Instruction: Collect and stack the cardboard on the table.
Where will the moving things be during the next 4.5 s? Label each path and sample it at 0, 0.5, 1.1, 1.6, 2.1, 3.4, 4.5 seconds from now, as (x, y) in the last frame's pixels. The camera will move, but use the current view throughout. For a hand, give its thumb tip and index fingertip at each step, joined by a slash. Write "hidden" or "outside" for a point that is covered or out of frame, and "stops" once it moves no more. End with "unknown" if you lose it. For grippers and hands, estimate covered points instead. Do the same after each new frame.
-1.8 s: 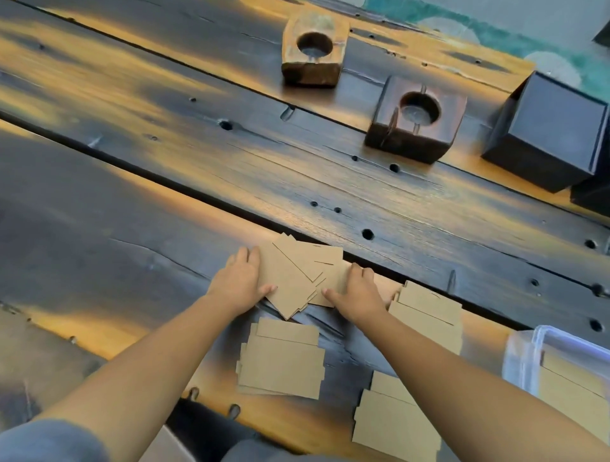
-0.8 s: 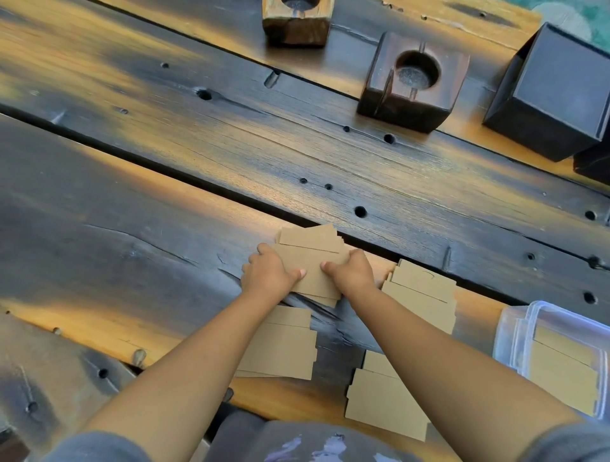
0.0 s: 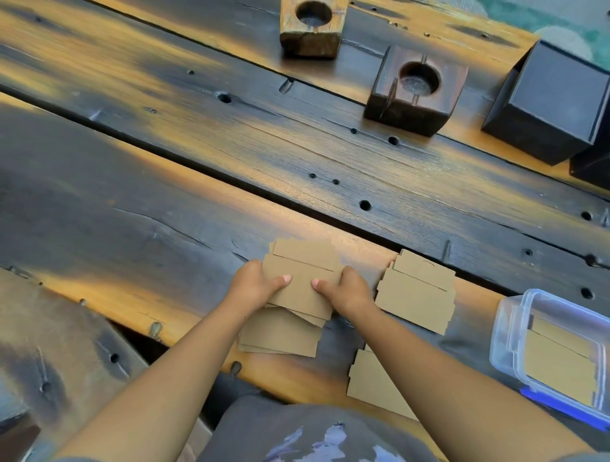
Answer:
stack of brown cardboard pieces: (301, 281) (284, 319) (279, 323) (312, 319) (397, 304) (423, 290) (409, 364)
left hand: (288, 275)/(267, 274) (271, 320)/(247, 313) (264, 326)/(238, 313) (291, 319)/(278, 312) (374, 295)/(360, 286) (405, 283)/(385, 267) (390, 365)/(366, 349)
right hand: (313, 279)/(329, 279) (296, 321)/(319, 323) (297, 324)/(318, 319) (331, 324)/(350, 322) (415, 311)/(437, 312) (440, 293)/(452, 295) (425, 363)/(447, 362)

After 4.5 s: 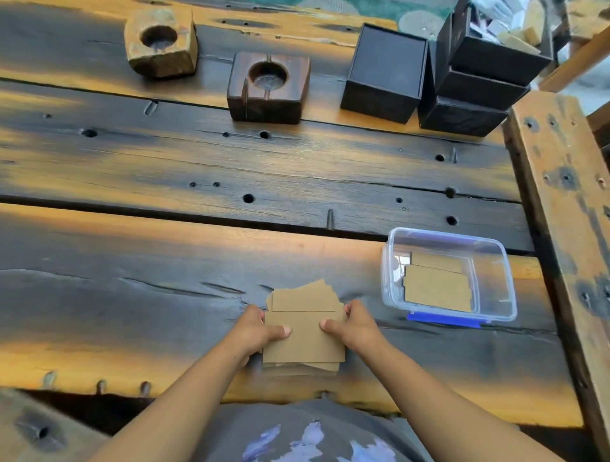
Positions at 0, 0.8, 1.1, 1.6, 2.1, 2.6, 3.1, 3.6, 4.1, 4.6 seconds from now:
stack of brown cardboard pieces: (304, 327) (301, 352) (303, 351) (351, 307) (467, 274) (450, 274) (442, 277) (437, 281) (441, 279) (445, 281)
left hand: (290, 333)/(271, 327) (283, 355)/(265, 345) (287, 354)/(274, 346) (347, 305)/(316, 293) (455, 270)/(423, 265) (440, 269)/(422, 263) (436, 270)/(414, 266) (433, 276)/(414, 264) (434, 275)/(410, 264) (444, 309)/(431, 284)
right hand: (320, 321)/(340, 314) (322, 353)/(337, 337) (318, 352)/(339, 340) (375, 306)/(384, 299) (493, 273)/(493, 268) (469, 274)/(476, 270) (459, 273)/(465, 273) (452, 283)/(461, 272) (460, 280)/(468, 267) (486, 316)/(493, 308)

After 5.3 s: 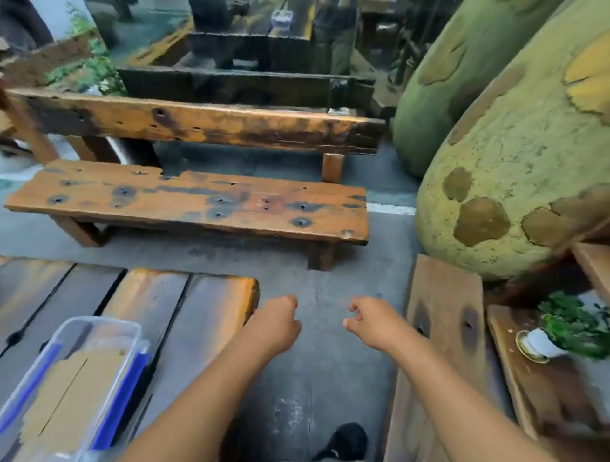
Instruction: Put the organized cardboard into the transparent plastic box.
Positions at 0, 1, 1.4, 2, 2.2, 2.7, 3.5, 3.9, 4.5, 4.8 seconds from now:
left hand: (297, 319)/(292, 308) outside outside unknown
right hand: (343, 320)/(350, 310) outside unknown

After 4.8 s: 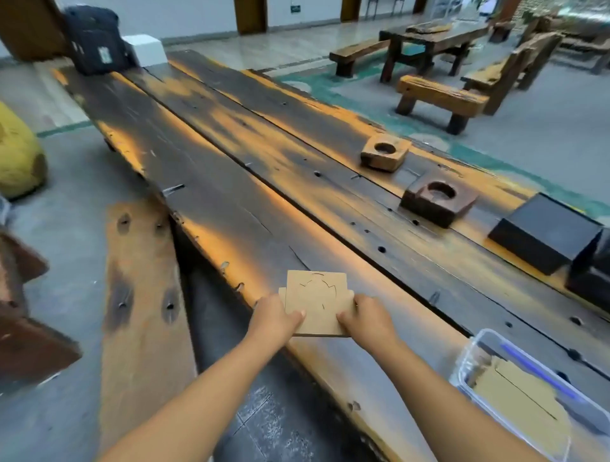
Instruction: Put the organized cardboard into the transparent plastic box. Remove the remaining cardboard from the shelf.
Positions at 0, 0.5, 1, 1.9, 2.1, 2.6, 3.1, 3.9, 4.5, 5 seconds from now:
cardboard stack with curved cutouts: (317, 303) (441, 336) (545, 383) (521, 412) (519, 411) (519, 412) (518, 413) (516, 422) (518, 421) (522, 427)
left hand: (303, 309)/(295, 303) (422, 321)/(409, 319) (530, 372)/(508, 356) (507, 401)/(488, 377) (505, 402)/(482, 366) (520, 402)/(498, 377) (521, 408)/(511, 392) (520, 419)/(509, 396) (520, 420)/(512, 387) (522, 425)/(516, 401)
right hand: (344, 311)/(349, 314) (468, 357)/(476, 365) (589, 415)/(592, 417) (555, 445)/(567, 448) (556, 445)/(569, 437) (544, 422)/(559, 409) (545, 416)/(549, 411) (541, 425)/(545, 431) (548, 428)/(548, 430) (546, 430)/(549, 428)

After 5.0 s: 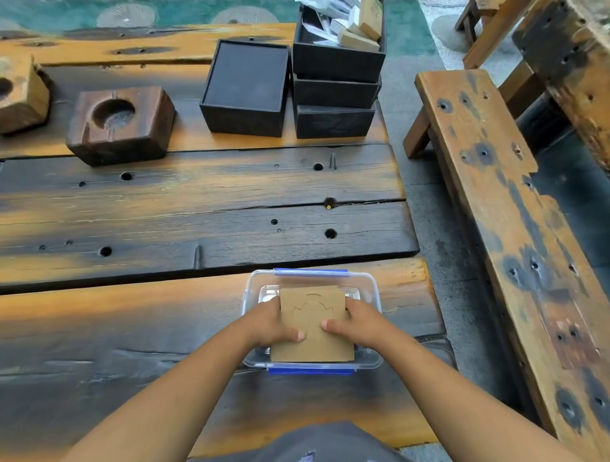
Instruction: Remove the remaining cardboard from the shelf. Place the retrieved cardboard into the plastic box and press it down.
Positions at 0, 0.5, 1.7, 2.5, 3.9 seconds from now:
cardboard stack with curved cutouts: (313, 325) (312, 326) (310, 325) (312, 335) (302, 311)
left hand: (305, 336)/(299, 306) (305, 339)/(295, 304) (302, 328)/(285, 314) (304, 345)/(296, 318) (300, 313)/(273, 290)
right hand: (321, 322)/(327, 306) (318, 326)/(327, 303) (312, 319)/(319, 303) (320, 327)/(329, 309) (305, 306)/(328, 292)

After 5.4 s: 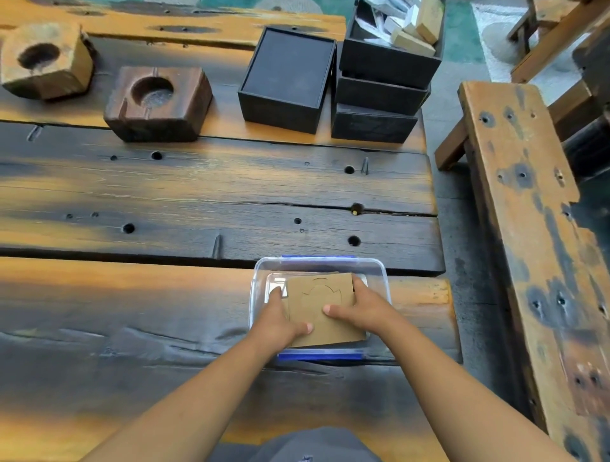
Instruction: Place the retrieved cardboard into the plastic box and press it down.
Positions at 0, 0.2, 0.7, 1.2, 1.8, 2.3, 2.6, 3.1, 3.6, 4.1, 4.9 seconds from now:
cardboard stack with curved cutouts: (322, 310) (323, 313) (323, 312) (321, 313) (321, 324) (318, 319) (322, 315) (321, 317) (320, 321) stops
left hand: (316, 327)/(288, 291) (314, 329)/(289, 293) (314, 332)/(290, 297) (318, 324)/(293, 308) (309, 338)/(292, 321) (304, 333)/(293, 317) (310, 331)/(292, 313) (308, 332)/(287, 307) (303, 336)/(289, 314) (307, 335)/(286, 309) (310, 339)/(299, 316)
right hand: (322, 307)/(339, 279) (322, 311)/(338, 293) (323, 309)/(341, 288) (325, 294)/(344, 299) (322, 315)/(336, 309) (323, 322)/(345, 293) (325, 315)/(355, 297) (330, 311)/(352, 309) (331, 318)/(341, 310) (328, 328)/(349, 305) (326, 326)/(334, 313)

